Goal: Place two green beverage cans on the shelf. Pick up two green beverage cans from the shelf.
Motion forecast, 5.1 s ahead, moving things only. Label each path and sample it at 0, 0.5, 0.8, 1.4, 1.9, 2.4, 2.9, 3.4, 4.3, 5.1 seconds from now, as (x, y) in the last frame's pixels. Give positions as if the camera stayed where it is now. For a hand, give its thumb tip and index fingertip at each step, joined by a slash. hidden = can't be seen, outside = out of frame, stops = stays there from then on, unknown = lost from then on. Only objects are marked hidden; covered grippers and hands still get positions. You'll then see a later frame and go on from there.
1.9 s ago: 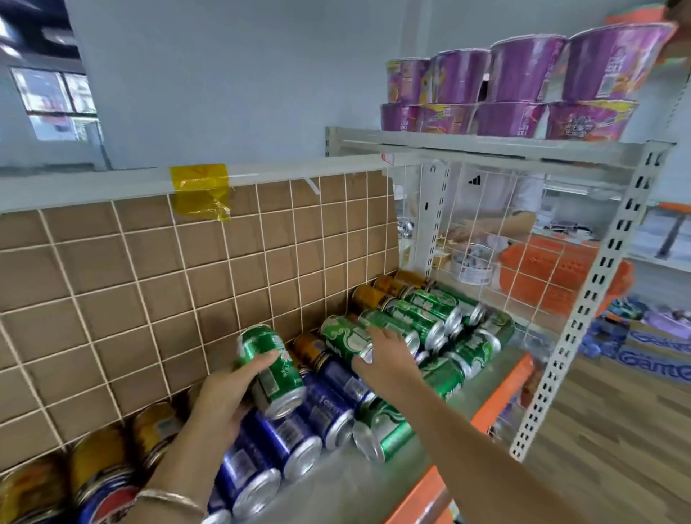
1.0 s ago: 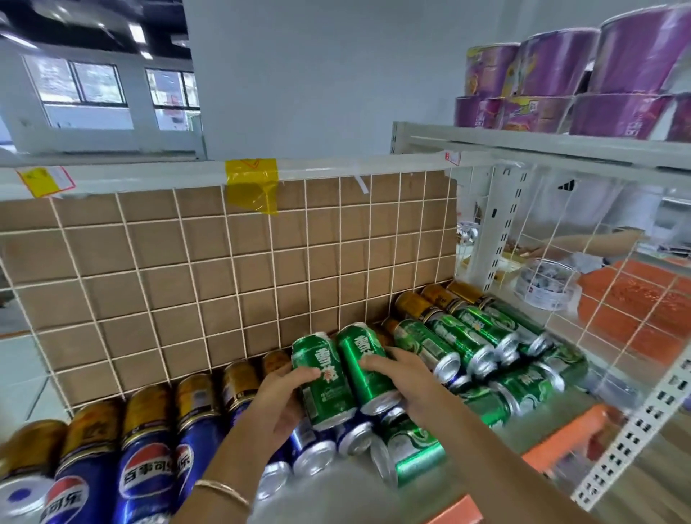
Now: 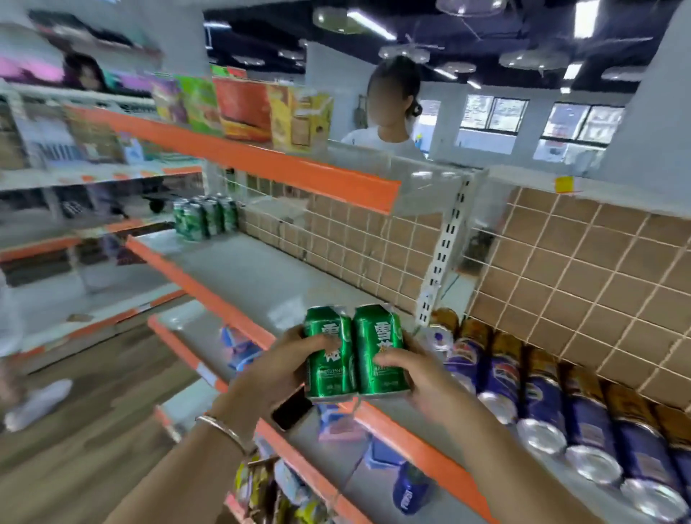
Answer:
green beverage can: (328, 352) (94, 313) (61, 281) (99, 229) (130, 223) (155, 221) (155, 219) (144, 213) hidden hidden
green beverage can: (380, 350) (143, 306) (109, 273) (138, 228) (155, 225) (169, 228) (168, 227) (167, 227) hidden hidden
left hand: (341, 351)/(348, 335) (111, 304)/(112, 295) (68, 272)/(77, 268) (106, 222)/(116, 219) (130, 224)/(145, 214) (148, 227)/(169, 213) (149, 232)/(162, 217) (140, 228)/(146, 204) (209, 286)/(238, 276) (395, 395)/(428, 379)
right hand: (370, 368)/(367, 336) (133, 323)/(133, 299) (99, 280)/(99, 263) (127, 233)/(134, 221) (144, 231)/(160, 218) (151, 232)/(185, 222) (153, 231)/(180, 219) (150, 231)/(182, 222) (222, 289)/(240, 280) (391, 402)/(447, 417)

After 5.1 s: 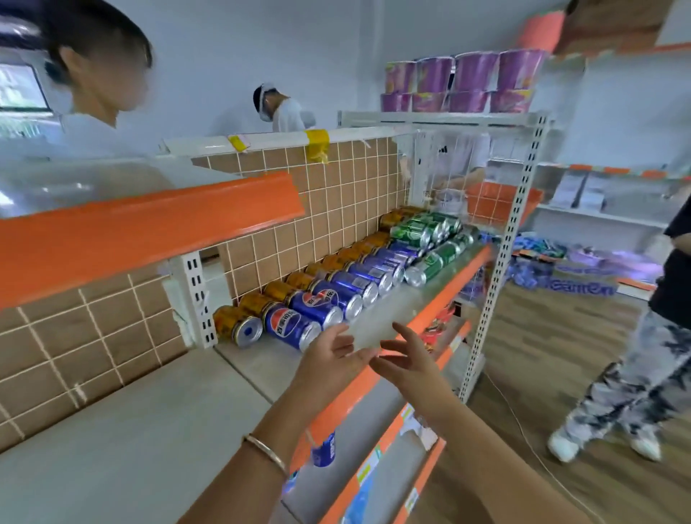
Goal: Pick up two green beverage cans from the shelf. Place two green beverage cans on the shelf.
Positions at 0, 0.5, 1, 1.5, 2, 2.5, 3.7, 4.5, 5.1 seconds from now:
green beverage can: (410, 234) (410, 234) (410, 234) (413, 234) (409, 236) (406, 235) (403, 231) (501, 469) outside
green beverage can: (422, 228) (422, 228) (422, 228) (426, 226) (413, 237) (415, 240) (408, 229) (462, 394) outside
left hand: (373, 348)/(353, 324) (444, 273)/(428, 265) (429, 227)/(425, 243) (419, 213)/(394, 235) (415, 225)/(403, 234) (415, 223)/(400, 236) (414, 225)/(397, 225) (525, 412)/(462, 463) outside
right hand: (369, 359)/(387, 323) (435, 279)/(446, 261) (471, 237)/(469, 230) (441, 221)/(438, 213) (420, 232)/(421, 227) (419, 237)/(416, 224) (420, 226)/(405, 219) (502, 395)/(458, 411) outside

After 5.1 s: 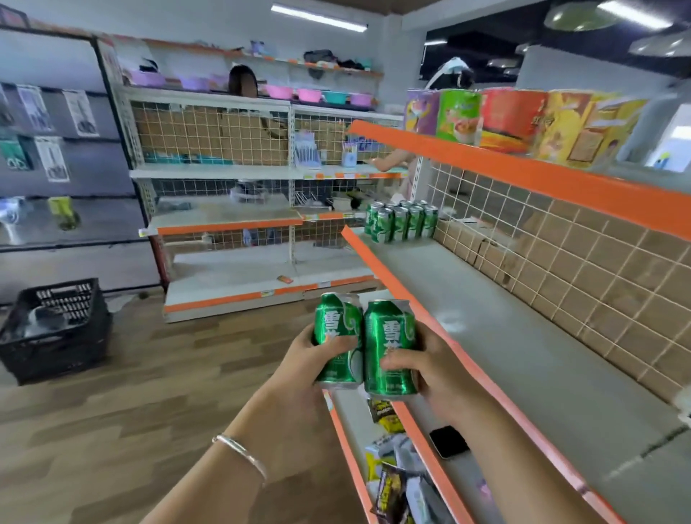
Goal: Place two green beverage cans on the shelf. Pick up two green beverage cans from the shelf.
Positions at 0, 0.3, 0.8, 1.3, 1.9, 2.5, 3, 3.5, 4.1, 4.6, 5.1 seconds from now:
green beverage can: (338, 340) (346, 277) (360, 237) (386, 235) (401, 237) (402, 237) (401, 234) (415, 233) (417, 226) stops
green beverage can: (390, 349) (383, 274) (386, 239) (408, 235) (423, 236) (432, 225) stops
left hand: (359, 348)/(348, 329) (359, 280)/(354, 270) (370, 237)/(369, 235) (388, 243)/(392, 233) (402, 247)/(402, 235) (402, 247)/(397, 233) (401, 247)/(397, 233) (396, 243)/(400, 227) (396, 246)/(403, 238) (409, 245)/(412, 240) (435, 286)/(446, 282)
right hand: (379, 369)/(374, 330) (378, 287)/(374, 266) (381, 244)/(382, 233) (398, 236)/(415, 228) (411, 237)/(433, 227) (421, 230)/(436, 222) (393, 238)/(405, 230) (405, 236)/(423, 229) (403, 224)/(426, 229) (420, 248)/(428, 244) (442, 289)/(446, 279)

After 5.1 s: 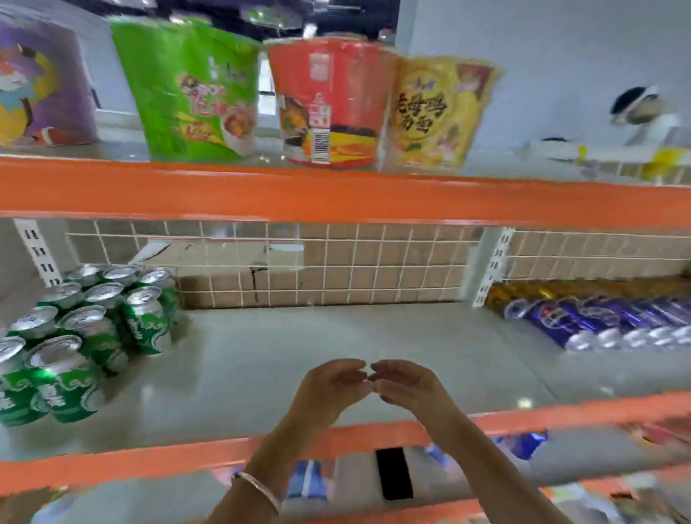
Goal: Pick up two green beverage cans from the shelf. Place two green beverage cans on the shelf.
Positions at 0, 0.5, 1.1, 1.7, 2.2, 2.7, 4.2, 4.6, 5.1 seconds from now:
left hand: (375, 396)/(365, 374) outside outside outside outside outside outside outside outside
right hand: (376, 388)/(372, 373) outside outside outside outside outside outside outside outside

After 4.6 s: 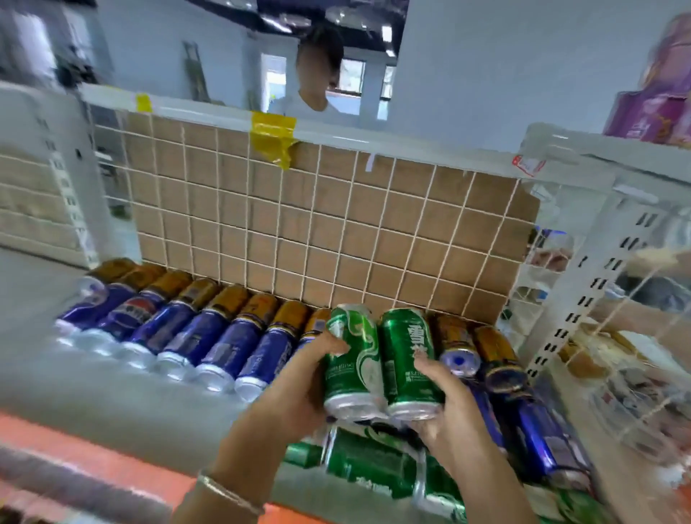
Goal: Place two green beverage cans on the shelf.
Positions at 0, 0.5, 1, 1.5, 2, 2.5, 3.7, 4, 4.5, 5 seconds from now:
green beverage can: (353, 362) (95, 386) outside outside outside outside outside outside outside outside
green beverage can: (410, 363) (178, 369) outside outside outside outside outside outside outside outside
left hand: (352, 356)/(374, 348) (81, 400)/(113, 358) outside outside outside outside outside outside outside outside
right hand: (406, 359)/(395, 349) (145, 396)/(156, 366) outside outside outside outside outside outside outside outside

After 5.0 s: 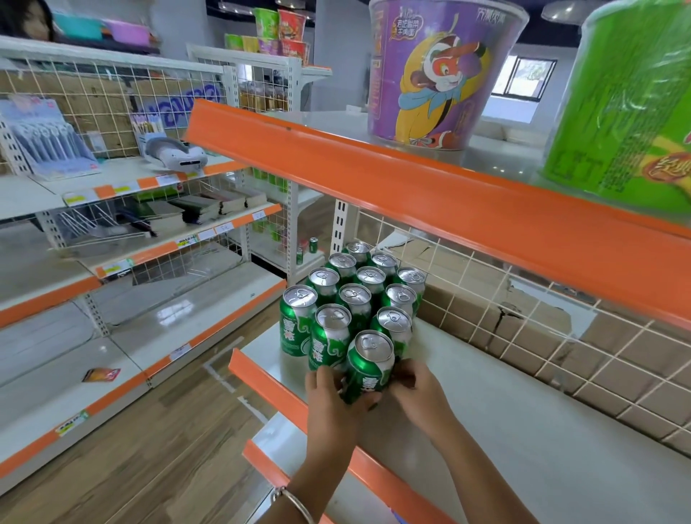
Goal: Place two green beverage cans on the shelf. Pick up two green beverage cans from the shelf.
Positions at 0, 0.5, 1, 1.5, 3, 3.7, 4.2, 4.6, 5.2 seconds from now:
left hand: (378, 395)/(348, 380) (373, 388)/(349, 391) (432, 419)/(424, 400) outside unknown
right hand: (391, 387)/(391, 369) (388, 377)/(391, 338) (429, 399)/(447, 373) outside unknown

